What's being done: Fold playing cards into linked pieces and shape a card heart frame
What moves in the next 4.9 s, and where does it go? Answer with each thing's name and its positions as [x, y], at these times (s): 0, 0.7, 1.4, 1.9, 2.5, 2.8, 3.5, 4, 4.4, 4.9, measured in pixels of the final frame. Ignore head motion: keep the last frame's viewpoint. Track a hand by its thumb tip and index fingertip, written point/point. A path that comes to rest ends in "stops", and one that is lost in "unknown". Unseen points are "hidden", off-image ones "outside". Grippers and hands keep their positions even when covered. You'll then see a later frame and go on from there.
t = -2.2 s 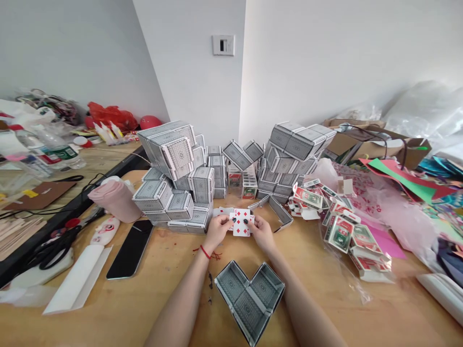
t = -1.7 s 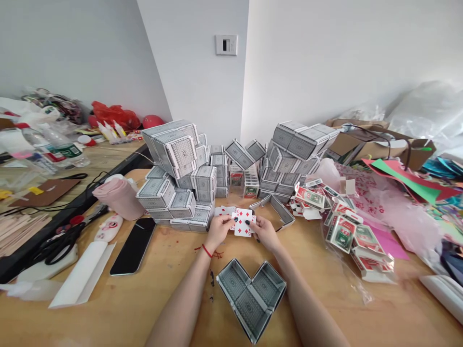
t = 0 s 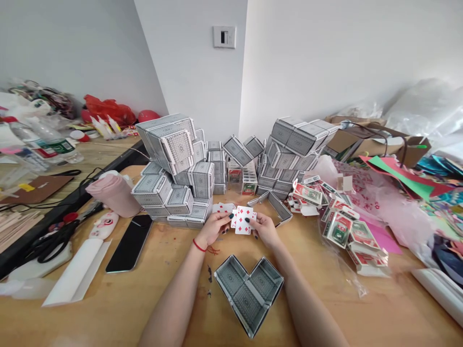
left hand: [233, 219]/[235, 222] [238, 220]/[239, 225] [241, 222]/[238, 226] [237, 219]/[235, 224] [235, 215]/[235, 230] [236, 215]/[237, 226] [236, 215]/[233, 229] [238, 216]/[233, 230] [243, 220]/[246, 226] [237, 214]/[234, 226]

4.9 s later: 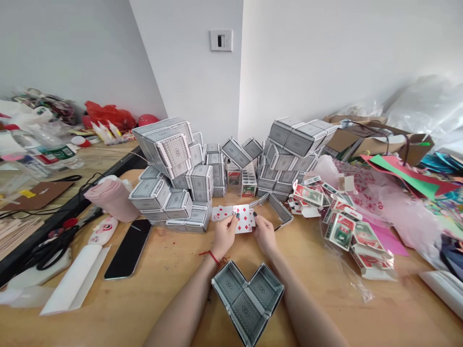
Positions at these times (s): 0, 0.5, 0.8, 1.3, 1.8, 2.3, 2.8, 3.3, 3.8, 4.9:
red diamond playing card: [243, 219] [244, 220] [242, 222] [243, 224] [236, 230] [236, 232] [238, 226] [242, 222] [242, 223] [242, 227]
left hand: [237, 218]/[234, 230] [238, 218]/[234, 229] [238, 219]/[234, 231] [239, 220]/[238, 234] [244, 226]/[246, 224] [242, 221]/[245, 222] [237, 217]/[239, 219] [235, 218]/[238, 211] [235, 219]/[236, 211] [235, 221]/[236, 219]
right hand: [254, 216]/[248, 218] [250, 218]/[241, 219] [249, 222]/[243, 226] [248, 222]/[246, 233] [239, 230]/[248, 239] [237, 232]/[237, 237] [239, 227]/[239, 231] [246, 221]/[242, 224] [247, 222]/[247, 207] [249, 222]/[246, 219]

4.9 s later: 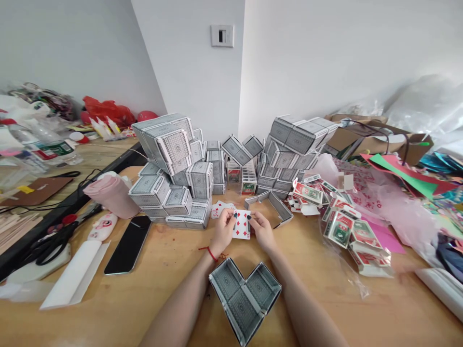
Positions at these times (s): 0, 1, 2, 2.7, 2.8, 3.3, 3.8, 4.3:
left hand: [235, 218]/[236, 216] [239, 222]/[243, 222] [237, 223]/[245, 222] [234, 218]/[240, 214] [238, 219]/[241, 213] [240, 219]/[241, 219] [239, 217]/[240, 222] [239, 220]/[243, 223]
right hand: [248, 219]/[246, 216] [249, 220]/[249, 219] [247, 224]/[242, 226] [243, 224]/[237, 228] [241, 224]/[236, 227] stops

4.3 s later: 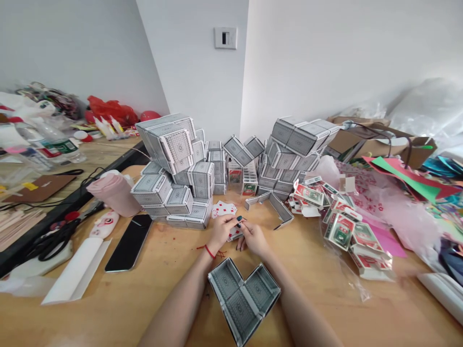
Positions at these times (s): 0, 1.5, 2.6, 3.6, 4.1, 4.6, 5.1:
left hand: [240, 220]/[243, 223] [233, 214]/[235, 215] [232, 218]/[235, 220] [227, 219]/[234, 225] [224, 209]/[233, 211] [242, 220]/[242, 219] [238, 216]/[238, 222]
right hand: [239, 223]/[235, 230] [241, 222]/[244, 225] [245, 219]/[246, 219] [241, 221]/[234, 227] [241, 221]/[236, 223] [237, 225]/[234, 228] [236, 226]/[232, 230]

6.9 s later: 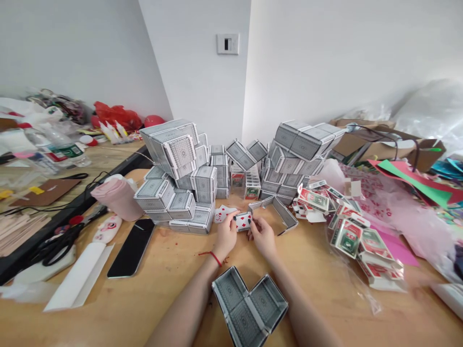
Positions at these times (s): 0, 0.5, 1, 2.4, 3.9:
left hand: [234, 221]/[240, 213] [236, 219]/[239, 214] [242, 224]/[244, 221] [245, 233]/[246, 228] [245, 239]/[246, 239]
right hand: [250, 221]/[248, 219] [251, 223]/[248, 217] [253, 222]/[250, 218] [257, 220]/[258, 224] [252, 224]/[254, 225]

